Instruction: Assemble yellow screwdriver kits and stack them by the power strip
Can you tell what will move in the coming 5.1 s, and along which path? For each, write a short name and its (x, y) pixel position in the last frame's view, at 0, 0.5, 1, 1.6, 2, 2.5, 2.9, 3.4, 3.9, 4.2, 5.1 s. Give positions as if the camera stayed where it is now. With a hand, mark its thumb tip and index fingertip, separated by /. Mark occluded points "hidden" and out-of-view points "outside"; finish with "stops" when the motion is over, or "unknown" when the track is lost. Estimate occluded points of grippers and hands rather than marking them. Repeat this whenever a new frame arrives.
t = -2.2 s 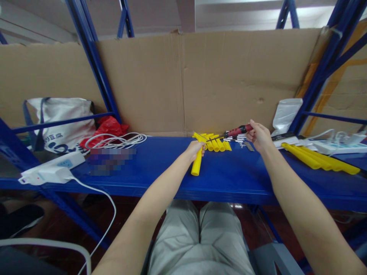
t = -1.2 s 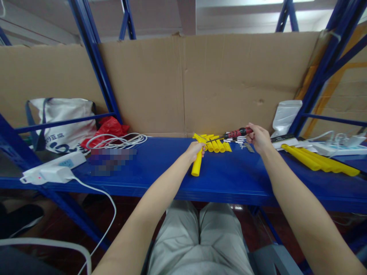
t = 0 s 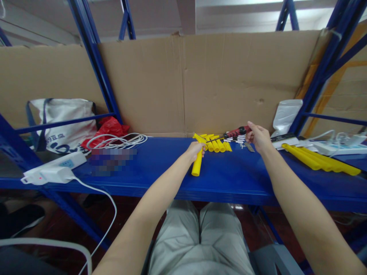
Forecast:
red and black screwdriver: (236, 132) (235, 132) (235, 132) (235, 132) (239, 133) (223, 145) (211, 153) (216, 154) stops
left hand: (206, 146)/(207, 143) (206, 145)/(207, 144) (205, 146)/(206, 144) (206, 146)/(207, 144) (206, 146)/(207, 144) (206, 145)/(208, 142) (203, 145)/(202, 132) (205, 149)/(212, 141) (206, 149)/(213, 141) (206, 149)/(213, 140) (210, 150)/(217, 143)
right hand: (246, 120)/(251, 129) (245, 120)/(247, 126) (243, 121)/(251, 129) (245, 121)/(254, 129) (249, 122)/(257, 128) (229, 141)/(235, 142) (218, 155)/(224, 153) (237, 145)/(233, 146) (248, 150)/(241, 147) (247, 151)/(240, 149) (231, 142)/(232, 143)

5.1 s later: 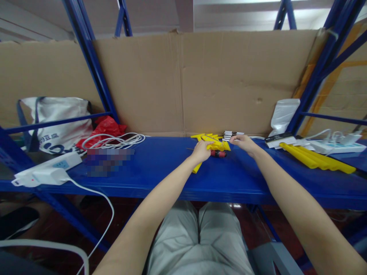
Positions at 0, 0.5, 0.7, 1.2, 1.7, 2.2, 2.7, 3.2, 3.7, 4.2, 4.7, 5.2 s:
yellow plastic scraper: (203, 154) (207, 151) (207, 150) (209, 149) (210, 148) (213, 149) (210, 146) (208, 145) (208, 144) (208, 143) (207, 147) (204, 150)
small metal blade: (229, 141) (220, 142) (219, 142) (217, 138) (217, 138) (221, 141) (217, 136) (215, 134) (215, 133) (215, 132) hidden hidden
left hand: (209, 149)/(215, 143) (212, 151)/(219, 144) (211, 151)/(219, 144) (210, 150)/(219, 144) (211, 150)/(221, 146) (213, 153)/(224, 150) (210, 149)/(219, 144) (209, 148)/(217, 142) (209, 148)/(218, 141) (209, 147)/(217, 139) (207, 149)/(217, 139) (209, 148)/(214, 132)
right hand: (230, 142)/(230, 143) (219, 143)/(221, 144) (220, 145)/(221, 146) (220, 144)/(222, 141) (219, 146)/(222, 144) (222, 151)/(224, 143) (219, 144)/(219, 137) (217, 142)/(217, 137) (217, 141)/(220, 141) (218, 138)/(221, 138) (216, 139)/(221, 143) (234, 133)/(230, 135)

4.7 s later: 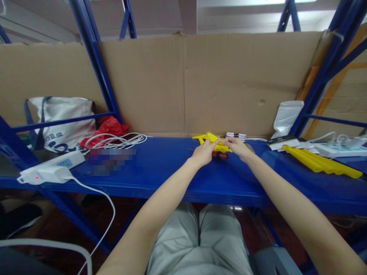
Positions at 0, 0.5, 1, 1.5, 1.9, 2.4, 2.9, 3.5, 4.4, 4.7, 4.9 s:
red and black screwdriver: (215, 154) (215, 154) (215, 154) (215, 154) (215, 154) (215, 154) (215, 154) (215, 154) (214, 154) (217, 146) (226, 141)
yellow plastic scraper: (208, 148) (206, 152) (208, 151) (208, 153) (209, 154) (209, 156) (210, 157) (211, 157) (204, 151) stops
left hand: (209, 151)/(219, 140) (210, 149)/(216, 134) (214, 146)/(212, 135) (215, 147)/(213, 137) (217, 148)/(214, 137) (219, 149)/(219, 139) (221, 151)/(220, 141) (221, 152)/(220, 141) (208, 142)/(203, 134) stops
right hand: (218, 140)/(223, 144) (236, 135)/(232, 137) (248, 147)/(245, 145) (246, 148)/(243, 147) (247, 149)/(245, 149) (238, 140)/(236, 142) (222, 140)/(223, 142) (221, 141)/(224, 138) (221, 159)/(222, 158) (223, 147)/(226, 147) (234, 130)/(237, 136)

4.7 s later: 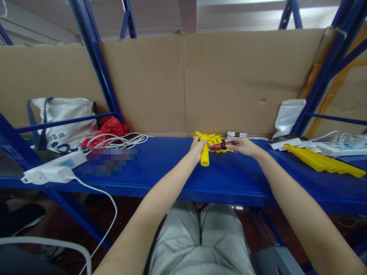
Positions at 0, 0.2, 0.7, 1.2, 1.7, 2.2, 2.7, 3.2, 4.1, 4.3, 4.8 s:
red and black screwdriver: (218, 146) (228, 140) (252, 131) (250, 129) (250, 129) (250, 129) (246, 128) (236, 125) stops
left hand: (208, 141)/(203, 134) (207, 141)/(204, 134) (211, 145)/(208, 137) (215, 148)/(215, 140) (218, 147)/(217, 140) (219, 147)/(217, 139) (216, 148)/(215, 138) (207, 144)/(205, 133) stops
right hand: (224, 146)/(227, 146) (235, 129)/(239, 136) (267, 115)/(267, 126) (270, 116)/(264, 126) (268, 116)/(262, 126) (268, 116)/(262, 126) (263, 115)/(260, 122) (252, 117)/(251, 123) (248, 119)/(250, 129) stops

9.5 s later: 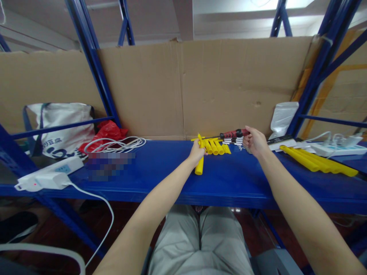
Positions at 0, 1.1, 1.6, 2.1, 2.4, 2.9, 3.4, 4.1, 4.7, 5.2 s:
red and black screwdriver: hidden (232, 134) (230, 131) (231, 132) (232, 133) (239, 136) (233, 140) (214, 157) stops

